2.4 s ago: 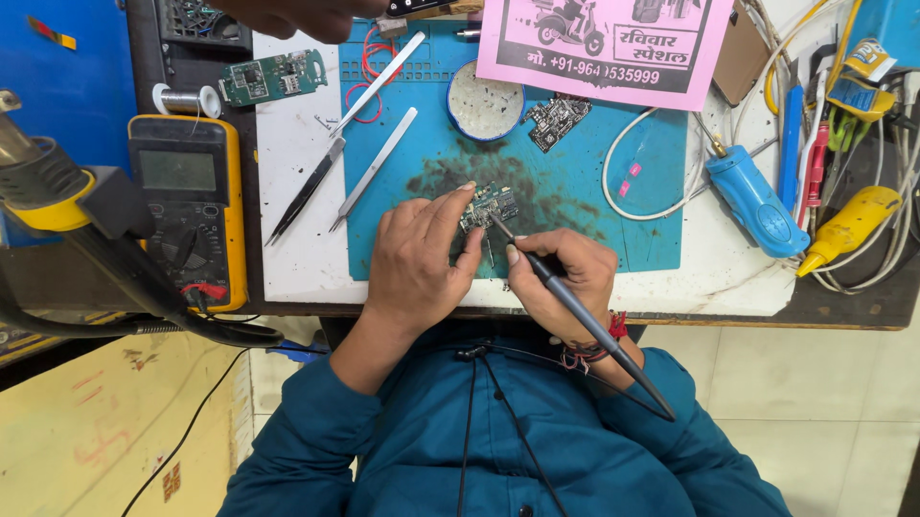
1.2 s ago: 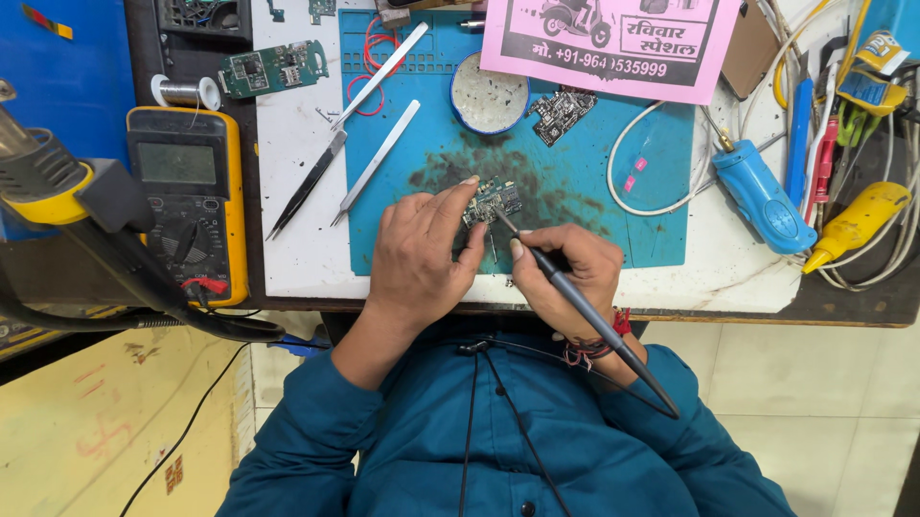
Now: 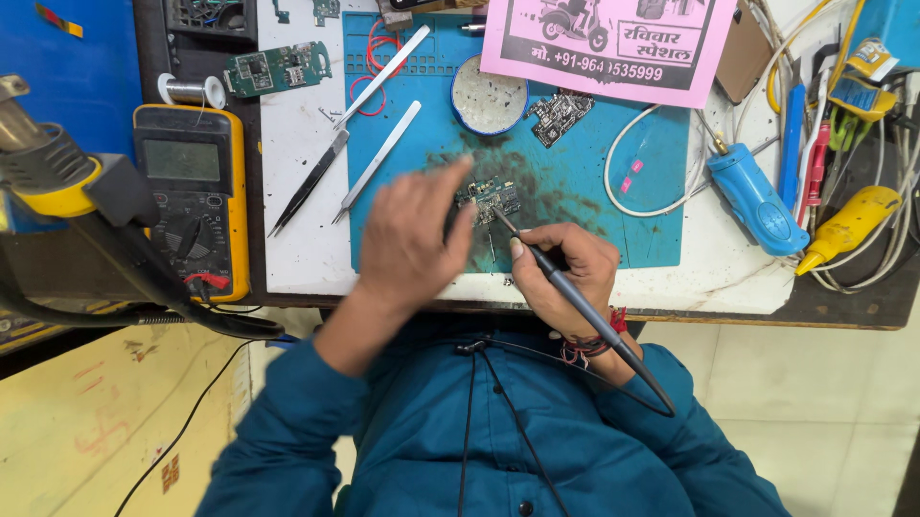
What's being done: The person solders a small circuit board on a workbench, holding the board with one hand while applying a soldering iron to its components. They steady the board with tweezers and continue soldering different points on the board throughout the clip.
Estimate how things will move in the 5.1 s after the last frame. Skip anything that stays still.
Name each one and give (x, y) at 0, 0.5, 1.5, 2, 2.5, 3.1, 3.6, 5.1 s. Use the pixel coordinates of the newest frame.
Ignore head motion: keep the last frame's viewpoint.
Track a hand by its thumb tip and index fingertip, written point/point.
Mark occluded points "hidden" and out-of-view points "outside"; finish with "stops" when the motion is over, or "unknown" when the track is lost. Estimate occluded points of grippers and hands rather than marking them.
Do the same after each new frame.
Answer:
left hand: (475, 206)/(468, 151) (395, 38)/outside (484, 231)/(481, 179) stops

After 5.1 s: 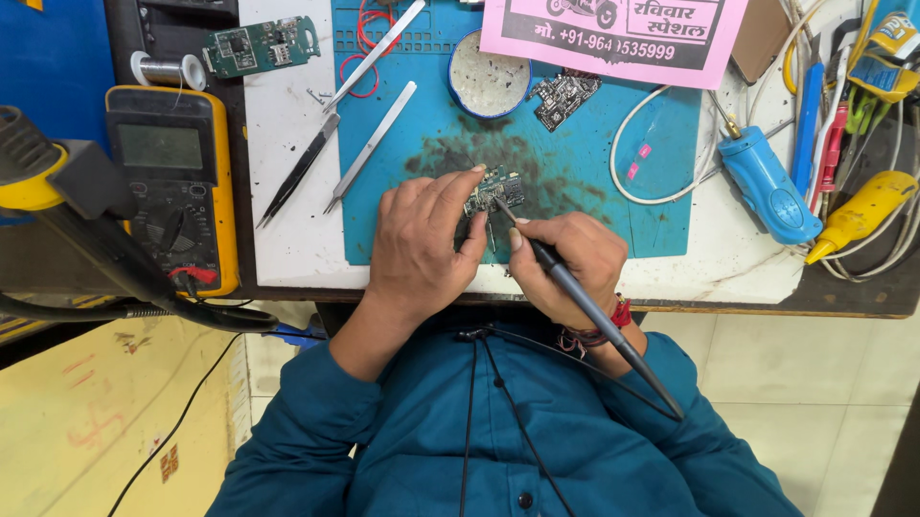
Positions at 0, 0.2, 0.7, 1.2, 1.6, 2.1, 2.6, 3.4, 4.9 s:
grey soldering iron: (572, 287) (572, 288) (570, 288) (587, 286) (592, 292) (586, 308) stops
left hand: (482, 218)/(478, 168) (482, 218)/(478, 168) (480, 219)/(477, 165) (481, 218)/(478, 165) (485, 231)/(484, 179) stops
right hand: (515, 235)/(524, 225) (515, 236)/(525, 226) (515, 237)/(524, 227) (528, 226)/(538, 220) (527, 248)/(540, 234) (525, 253)/(537, 250) stops

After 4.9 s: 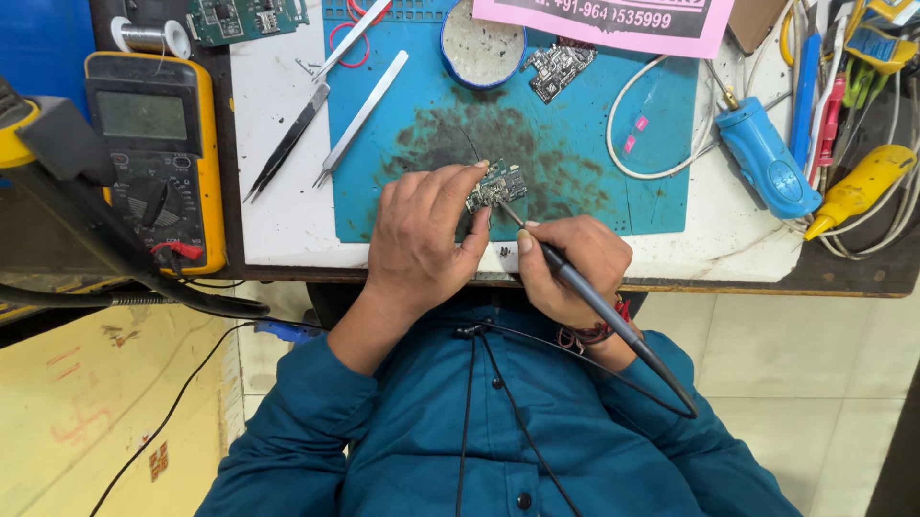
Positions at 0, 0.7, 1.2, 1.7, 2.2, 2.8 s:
grey soldering iron: (578, 283) (581, 285) (578, 287) (574, 288) (612, 274) (624, 251)
left hand: (486, 213)/(482, 161) (487, 213)/(484, 161) (487, 214)/(483, 162) (486, 214)/(482, 162) (491, 215)/(476, 160) (498, 227)/(494, 155)
right hand: (524, 232)/(537, 229) (526, 234)/(539, 231) (527, 235)/(538, 234) (524, 236)/(538, 234) (568, 217)/(583, 208) (561, 212)/(580, 191)

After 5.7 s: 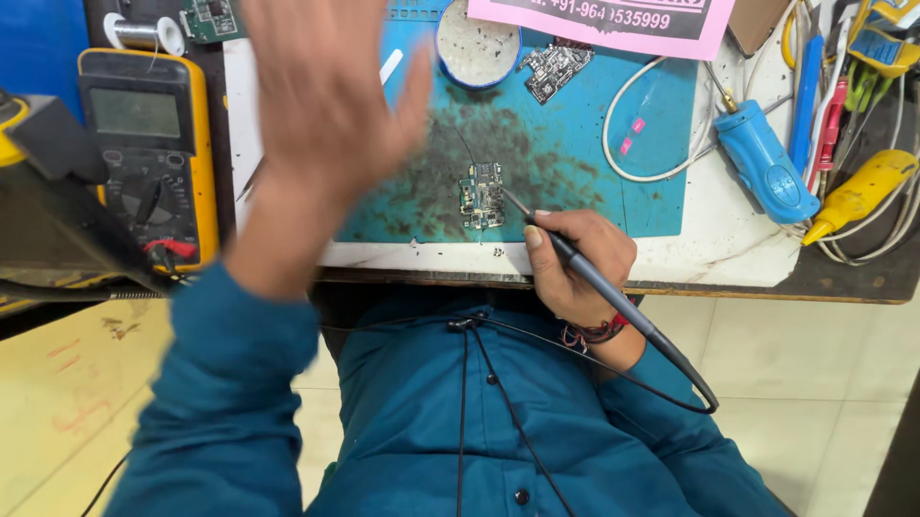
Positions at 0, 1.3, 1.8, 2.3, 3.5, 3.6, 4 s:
left hand: (402, 64)/outside (498, 227)/(488, 151) stops

